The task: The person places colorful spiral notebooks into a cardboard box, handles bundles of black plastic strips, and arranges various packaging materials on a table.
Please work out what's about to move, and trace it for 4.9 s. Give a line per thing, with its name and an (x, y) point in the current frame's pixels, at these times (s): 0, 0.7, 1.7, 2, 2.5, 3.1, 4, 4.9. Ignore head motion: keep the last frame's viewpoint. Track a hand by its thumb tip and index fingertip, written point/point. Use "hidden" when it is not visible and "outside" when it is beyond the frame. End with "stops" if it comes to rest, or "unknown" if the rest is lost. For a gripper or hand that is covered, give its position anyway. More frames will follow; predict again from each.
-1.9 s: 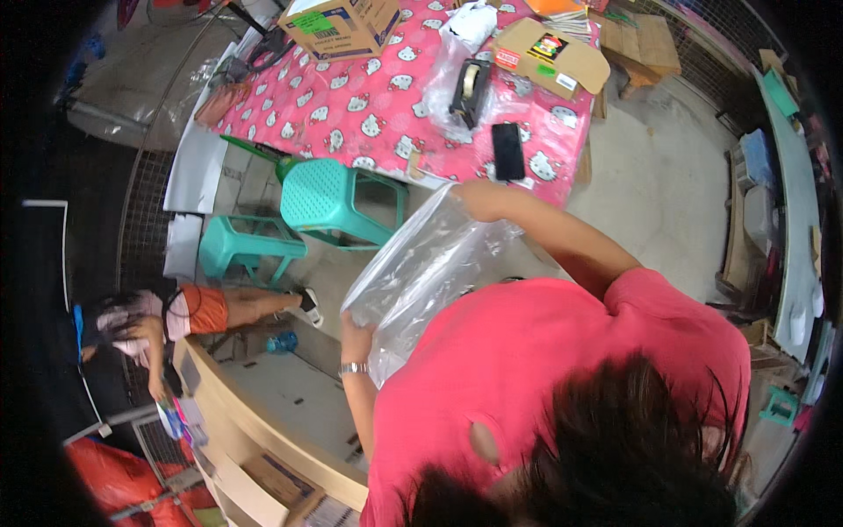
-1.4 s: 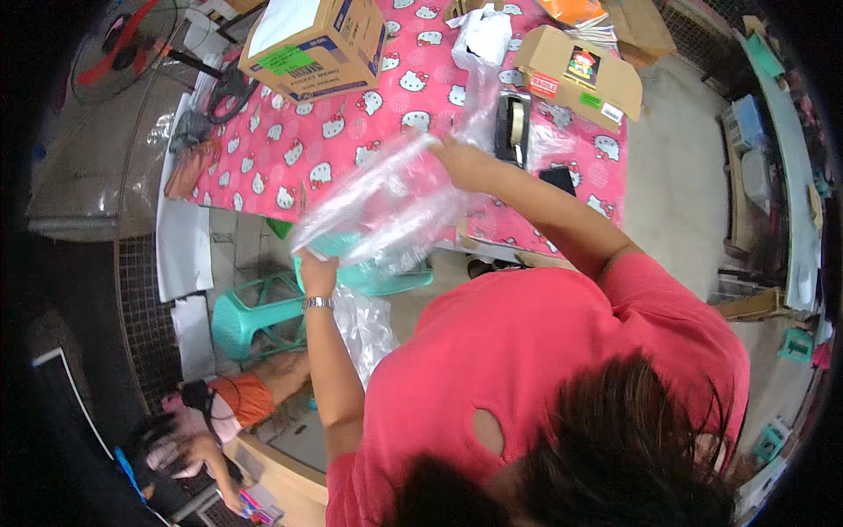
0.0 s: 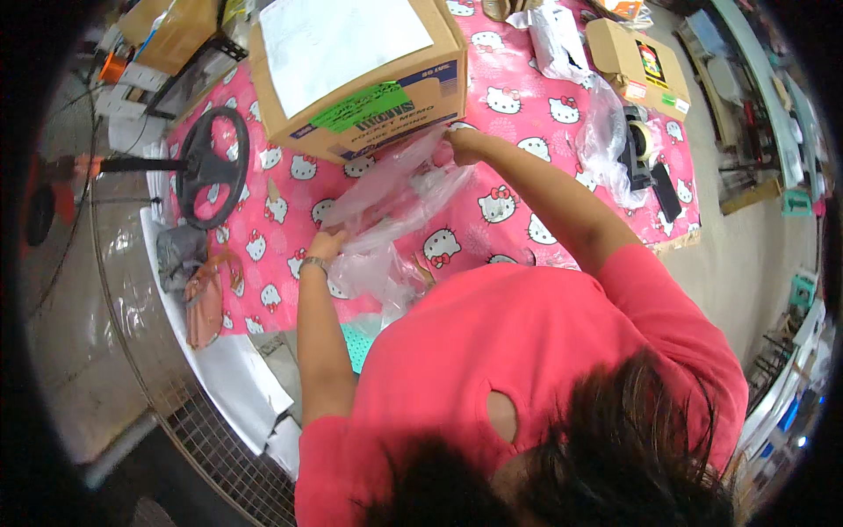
large clear plastic bag: (389, 211) (396, 198) (406, 193) stops
white wrapping paper: (556, 40) (556, 40) (556, 40) (555, 35) (551, 100) (546, 160) (529, 139) (524, 159)
bundle of black plastic spiral strips: hidden hidden hidden (561, 65) (548, 135) (543, 197) (545, 183) (543, 179)
left hand: (341, 226)/(340, 226) (360, 221)/(347, 219) (500, 200)/(478, 192) (514, 205)/(500, 193) (523, 185)/(506, 164) (536, 204)/(510, 175) (521, 164)/(508, 166) (518, 122)/(504, 126)
right hand: (456, 156)/(440, 139) (603, 135)/(607, 124) (647, 148)/(680, 126) (561, 63)/(572, 47) (564, 138)/(566, 138) (594, 208)/(600, 199) (564, 162)/(568, 142) (559, 161)/(566, 160)

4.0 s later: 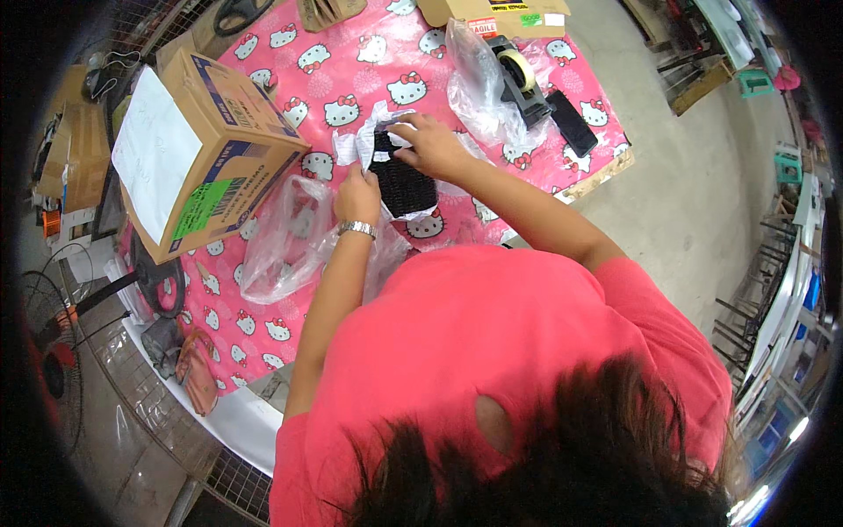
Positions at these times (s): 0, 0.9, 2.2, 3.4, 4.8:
white wrapping paper: (369, 142) (378, 160) (421, 154) (433, 163) (383, 137)
bundle of black plastic spiral strips: (402, 178) (398, 175) (404, 187) (388, 179) (419, 146)
left hand: (367, 173)/(361, 177) (354, 129)/(349, 137) (401, 167)/(399, 161) (372, 210)/(375, 225) (410, 190)/(393, 198)
right hand: (403, 153)/(400, 129) (408, 149)/(418, 142) (414, 176)/(411, 163) (388, 205)/(413, 148) (403, 161)/(437, 114)

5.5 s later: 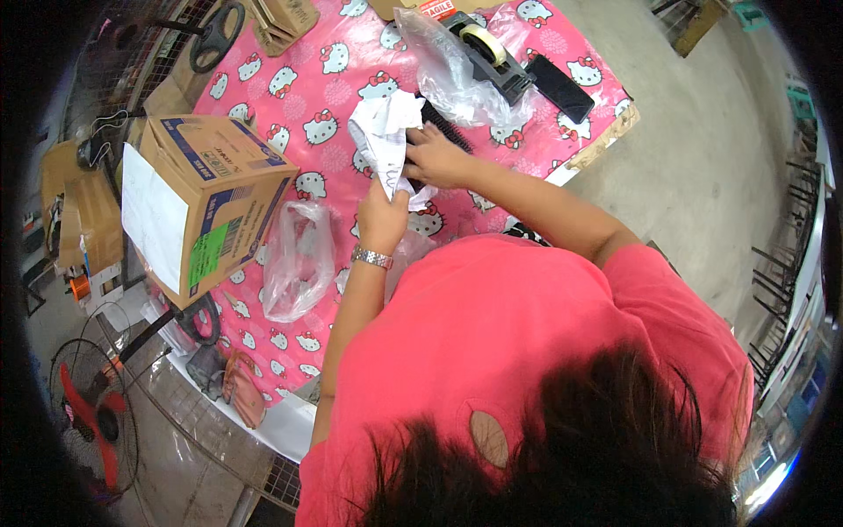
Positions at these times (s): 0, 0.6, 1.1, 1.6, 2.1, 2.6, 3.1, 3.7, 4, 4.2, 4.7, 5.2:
large clear plastic bag: (299, 261) (299, 261) (299, 261) (299, 261) (299, 261) (299, 261) (299, 261) (299, 261) (299, 261) (299, 261) (299, 261) (313, 353)
white wrapping paper: (385, 134) (365, 154) (375, 156) (378, 176) (364, 136) (366, 114) (356, 154) (343, 216) (353, 215) (361, 205) (348, 232) (297, 267)
bundle of black plastic spiral strips: (437, 134) (414, 127) (420, 121) (423, 114) (424, 111) (434, 125) (447, 129) stops
left hand: (398, 193)/(387, 176) (373, 206)/(361, 208) (398, 224)/(385, 213) (389, 228)/(380, 229) (369, 181)/(356, 195) (367, 122)/(310, 116) (324, 164)/(318, 174) (301, 248)/(307, 247) (330, 274)/(344, 262) (365, 245)/(376, 241) (348, 270)/(339, 262) (294, 303)/(268, 303)
right hand: (403, 175)/(396, 142) (405, 182)/(387, 175) (405, 201)/(388, 196) (409, 197)/(396, 183) (421, 174)/(400, 149) (384, 172)/(370, 157) (430, 171)/(418, 139) (420, 158)/(407, 133) (375, 196)/(357, 189) (364, 215)/(358, 195) (359, 226)/(342, 224) (299, 257)/(300, 260)

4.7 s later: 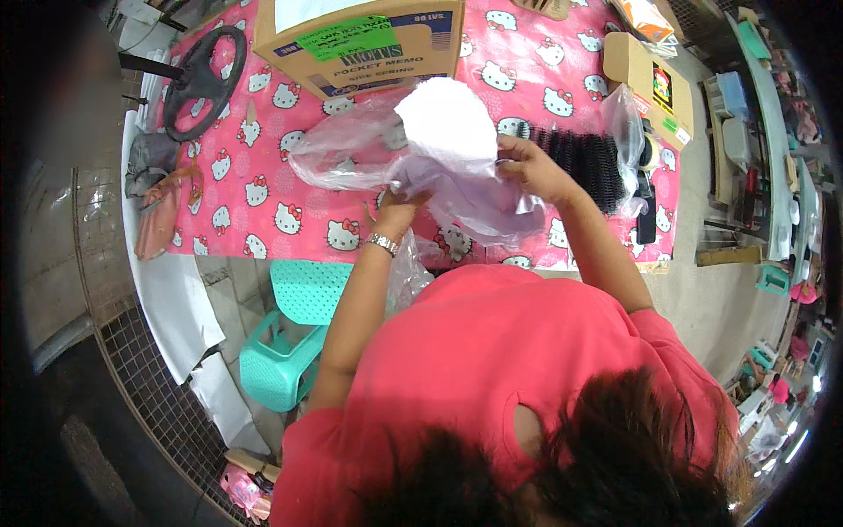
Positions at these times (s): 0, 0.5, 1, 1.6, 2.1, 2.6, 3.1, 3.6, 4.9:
large clear plastic bag: (345, 149) (355, 227) (380, 197) (374, 184) (419, 154) (386, 180) (392, 157) (396, 147) (385, 158)
white wrapping paper: (458, 161) (380, 140) (373, 144) (383, 147) (388, 181) (399, 180) (403, 164) (399, 135) (392, 157)
left hand: (421, 187)/(406, 175) (343, 166)/(320, 139) (348, 217)/(324, 182) (328, 141)/(320, 130) (338, 177)/(344, 165) (335, 167)/(334, 157) (379, 156)/(377, 150) (386, 170)/(385, 140) (328, 227)/(325, 222)
right hand: (503, 166)/(486, 151) (395, 134)/(389, 137) (395, 115)/(393, 109) (402, 106)/(388, 100) (414, 108)/(412, 103) (402, 142)/(395, 131) (383, 117)/(369, 98) (434, 149)/(410, 106) (403, 145)/(405, 132)

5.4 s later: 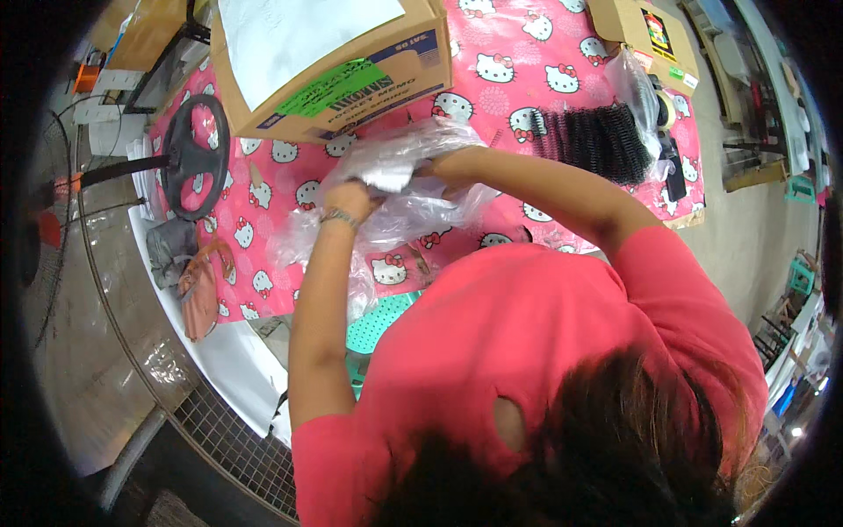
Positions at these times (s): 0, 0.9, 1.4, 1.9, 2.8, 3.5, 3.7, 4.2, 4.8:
large clear plastic bag: (408, 195) (393, 190) (399, 176) (400, 216) (398, 214) (409, 189) (408, 197) (404, 201) (397, 206)
white wrapping paper: (395, 182) (402, 189) (408, 189) (409, 225) (394, 217) (394, 193) (398, 204) (394, 209) (416, 224)
left hand: (385, 194)/(370, 184) (346, 235)/(335, 241) (411, 229)/(409, 216) (394, 262)/(406, 237) (394, 268)/(393, 252) (415, 249)/(427, 215) (407, 242)/(407, 235) (400, 249)/(396, 244) (424, 229)/(404, 205)
right hand: (447, 190)/(417, 177) (468, 123)/(452, 126) (464, 118)/(468, 115) (432, 221)/(396, 208) (410, 184)/(409, 178) (402, 187)/(400, 180) (407, 198)/(410, 191) (407, 184)/(399, 181) (409, 209)/(388, 203)

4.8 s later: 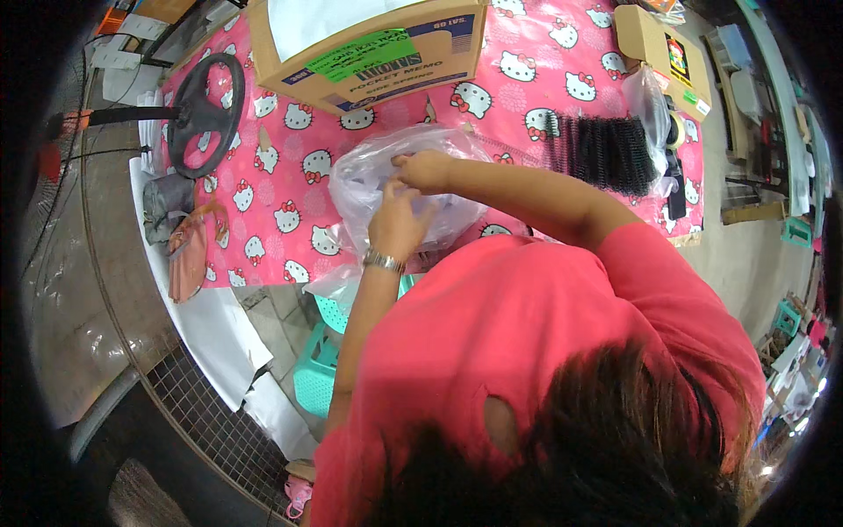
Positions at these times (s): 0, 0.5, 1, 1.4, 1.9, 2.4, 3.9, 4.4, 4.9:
large clear plastic bag: (402, 187) (414, 180) (418, 180) (420, 168) (422, 181) (412, 167) (411, 157) stops
white wrapping paper: (424, 200) (427, 193) (424, 189) (432, 180) stops
left hand: (427, 212)/(409, 186) (405, 202)/(404, 199) (402, 215)/(396, 218) (428, 181)/(415, 169) (414, 167)/(388, 147) (383, 151)/(375, 140) (423, 181)/(408, 160) (426, 184)/(418, 162) (324, 195)/(314, 191)
right hand: (412, 192)/(393, 183) (416, 182)/(415, 179) (420, 141)/(419, 140) (417, 136)/(409, 129) (422, 139)/(431, 137) (428, 154)/(420, 147) (430, 134)/(426, 120) (431, 124)/(422, 117) (482, 119)/(468, 105)

